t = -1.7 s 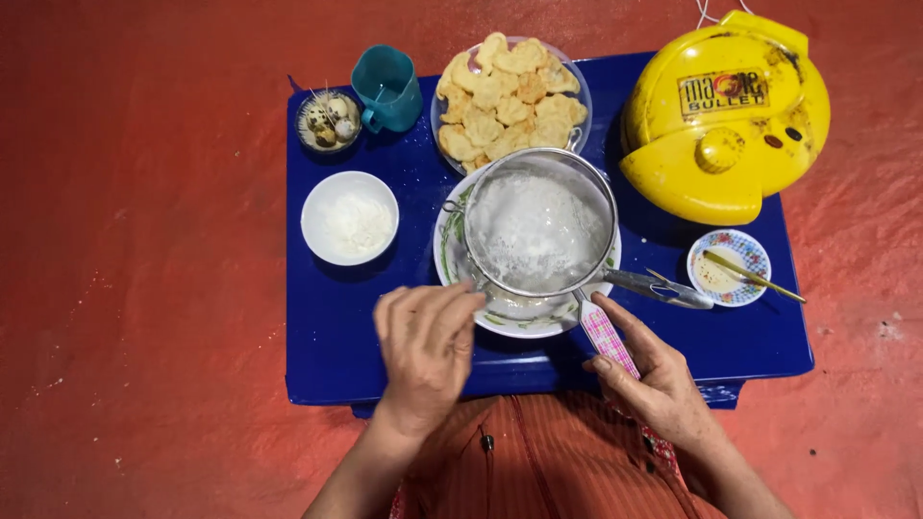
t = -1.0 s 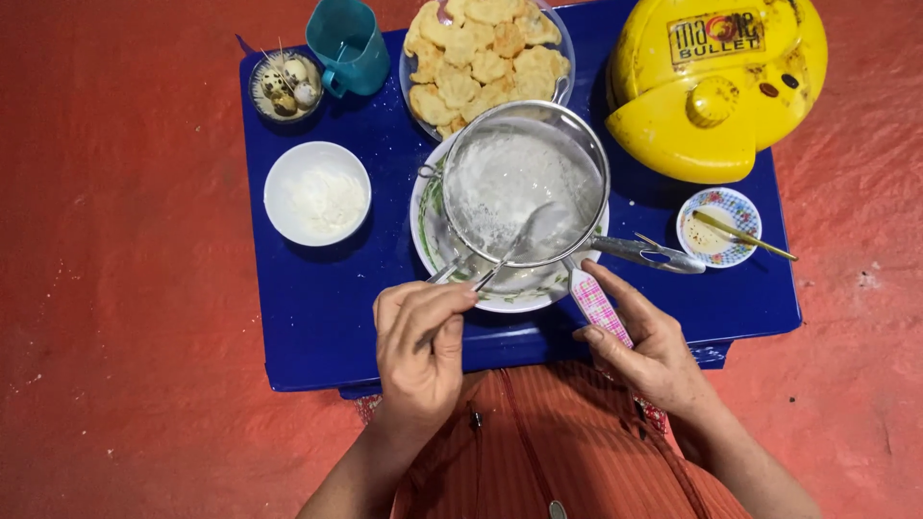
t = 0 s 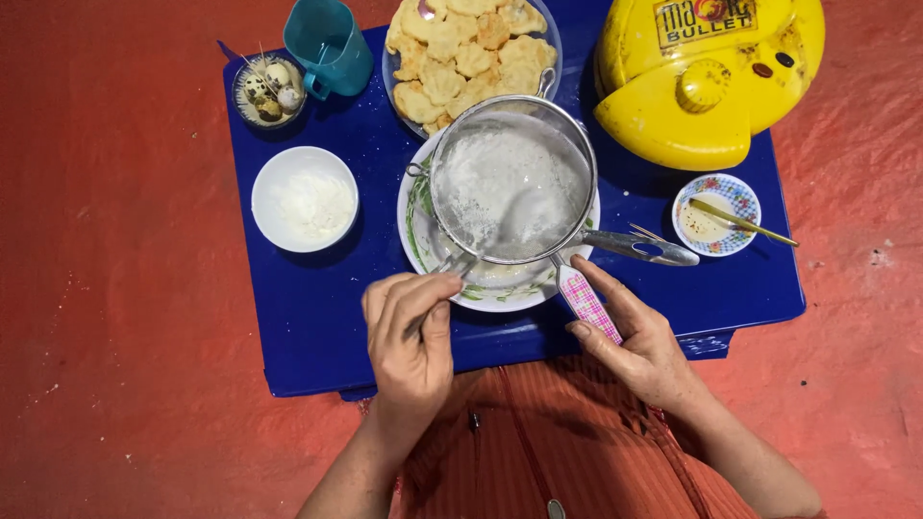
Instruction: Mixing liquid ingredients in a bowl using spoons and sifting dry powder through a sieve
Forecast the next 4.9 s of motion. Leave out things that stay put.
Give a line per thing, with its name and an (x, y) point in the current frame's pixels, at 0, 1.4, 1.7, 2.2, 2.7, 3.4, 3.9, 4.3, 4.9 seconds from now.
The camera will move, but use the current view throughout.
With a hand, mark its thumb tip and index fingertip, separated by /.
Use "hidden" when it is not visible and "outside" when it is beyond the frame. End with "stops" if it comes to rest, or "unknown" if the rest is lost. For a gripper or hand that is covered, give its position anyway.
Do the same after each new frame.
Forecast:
metal sieve with pink handle: (516, 190) (525, 186) (520, 190) (512, 191) (474, 168) (225, 227) (246, 210) (278, 198) (278, 194)
metal spoon: (482, 251) (464, 248) (492, 257) (493, 259) (451, 226) (262, 238) stops
metal ladle: (600, 241) (600, 241) (600, 241) (600, 241) (600, 241) (600, 241) (600, 241) (600, 241) (544, 210)
left hand: (436, 303)/(457, 284) (435, 303)/(449, 286) (431, 305)/(454, 287) (455, 309)/(473, 294) (402, 306)/(398, 268) (331, 321)/(318, 267) (299, 305)/(296, 263) (292, 285)/(286, 255) (318, 294)/(269, 253)
right hand: (580, 327)/(580, 261) (583, 327)/(587, 262) (585, 325)/(586, 258) (586, 325)/(584, 255) (553, 324)/(550, 251) (340, 353)/(342, 259) (536, 376)/(512, 330) (652, 297)/(670, 243) (583, 250)/(571, 234)

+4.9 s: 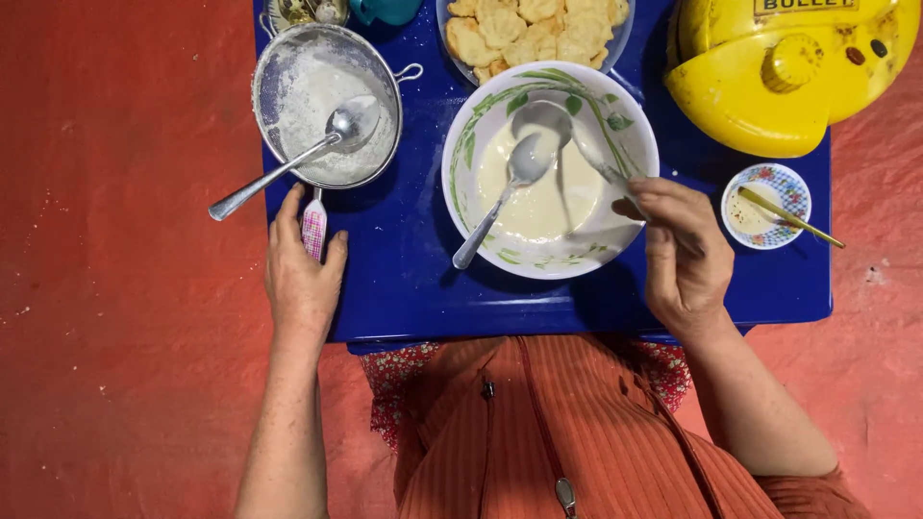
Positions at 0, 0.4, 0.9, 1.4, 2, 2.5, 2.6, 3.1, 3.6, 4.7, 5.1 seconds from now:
metal spoon: (500, 203) (500, 203) (473, 218) (466, 214) (464, 200) (488, 220) (498, 209) (438, 190) (445, 185) (465, 196) (458, 195)
metal ladle: (609, 173) (608, 180) (629, 170) (605, 161) (623, 180) (675, 164) (690, 176) (638, 165) (656, 198) (643, 185) (626, 179)
left hand: (344, 237)/(298, 185) (421, 296)/(366, 246) (435, 250)/(440, 229) (456, 246)/(458, 228) (454, 253)/(452, 230) (459, 232)/(462, 221) (460, 223)/(463, 212) (375, 237)/(376, 219) (409, 229)/(407, 211) (455, 231)/(451, 214) (434, 244)/(428, 224)
right hand: (659, 219)/(647, 200) (663, 231)/(649, 208) (672, 225)/(651, 203) (655, 215)/(624, 199) (707, 139)/(696, 133) (797, 177)/(785, 164) (821, 216)/(810, 203) (691, 199)/(677, 182) (752, 168)/(741, 157) (689, 225)/(664, 215) (720, 147)/(704, 138)

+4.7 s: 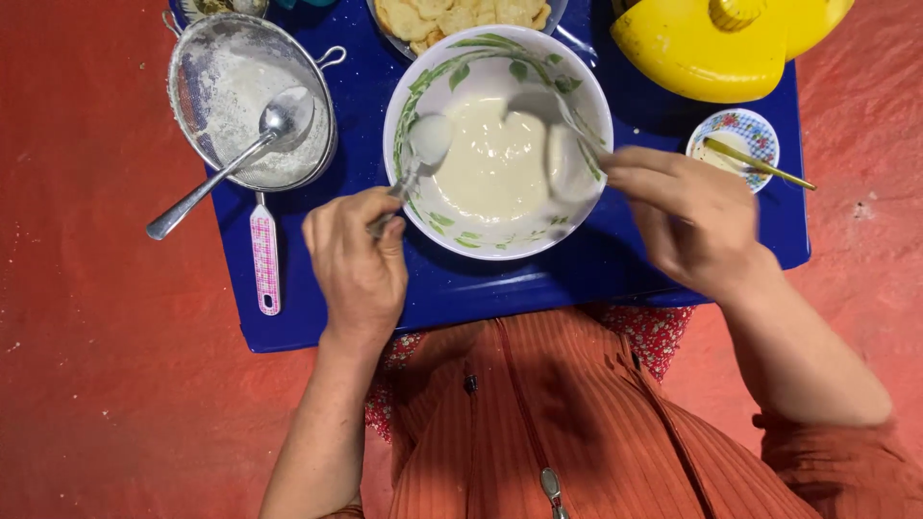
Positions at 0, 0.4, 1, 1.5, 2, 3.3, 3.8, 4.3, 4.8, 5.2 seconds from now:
metal spoon: (404, 185) (390, 185) (445, 195) (368, 178) (435, 207) (376, 212) (441, 194) (358, 177) (443, 212) (411, 209)
metal ladle: (594, 150) (578, 145) (637, 141) (545, 151) (631, 144) (568, 117) (626, 129) (536, 159) (631, 140) (581, 150)
left hand: (395, 224)/(393, 205) (366, 242)/(364, 221) (397, 228)/(404, 213) (304, 235)/(312, 226) (398, 246)/(401, 229) (332, 272)/(336, 252) (392, 231)/(399, 215) (295, 241)/(296, 221) (406, 242)/(412, 228) (348, 254)/(356, 239)
right hand: (640, 187)/(613, 180) (663, 99)/(649, 91) (778, 210)/(765, 188) (606, 161)/(588, 151) (757, 126)/(751, 111) (652, 82)/(640, 75) (773, 196)/(744, 166) (616, 158)/(599, 146) (764, 130)/(754, 115) (656, 192)/(628, 197)

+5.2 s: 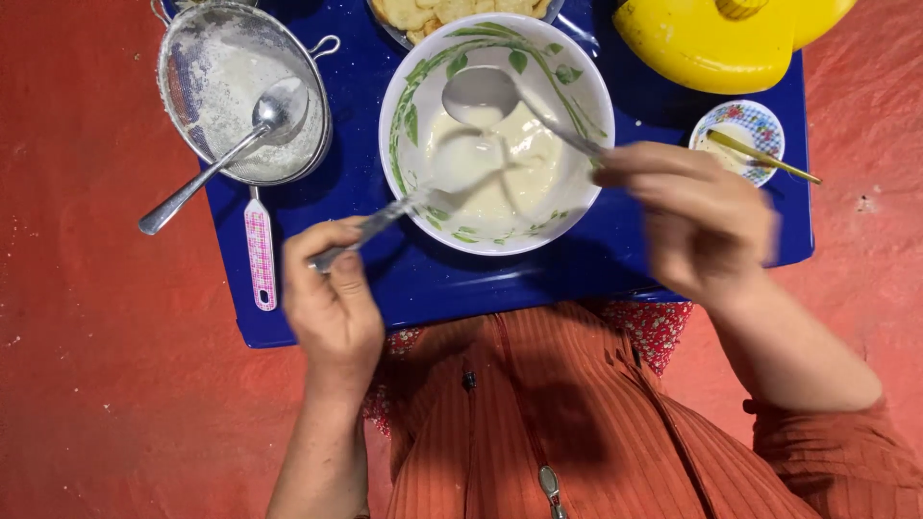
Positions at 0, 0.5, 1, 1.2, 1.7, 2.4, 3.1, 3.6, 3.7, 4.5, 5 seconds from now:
metal spoon: (408, 203) (382, 165) (423, 199) (444, 204) (345, 179) (446, 203) (411, 182) (397, 203) (422, 203) (392, 190) (421, 205)
metal ladle: (583, 144) (615, 156) (631, 115) (640, 132) (558, 128) (644, 134) (618, 163) (614, 118) (625, 119) (577, 156) (606, 155)
left hand: (343, 249)/(352, 234) (348, 213)/(350, 193) (383, 237)/(388, 219) (402, 235)/(410, 220) (277, 242)/(281, 222) (405, 234)/(411, 220) (397, 223)/(394, 203) (361, 248)/(363, 230) (383, 244)/(386, 225) (355, 243)/(357, 231) (394, 250)/(394, 234)
right hand: (659, 188)/(630, 193) (698, 132)/(688, 123) (762, 94)/(756, 79) (795, 161)/(787, 142) (607, 149)/(586, 134) (778, 141)/(723, 130) (688, 159)/(672, 142) (726, 113)/(716, 98) (757, 123)/(741, 105) (664, 152)/(646, 143) (685, 185)/(675, 172)

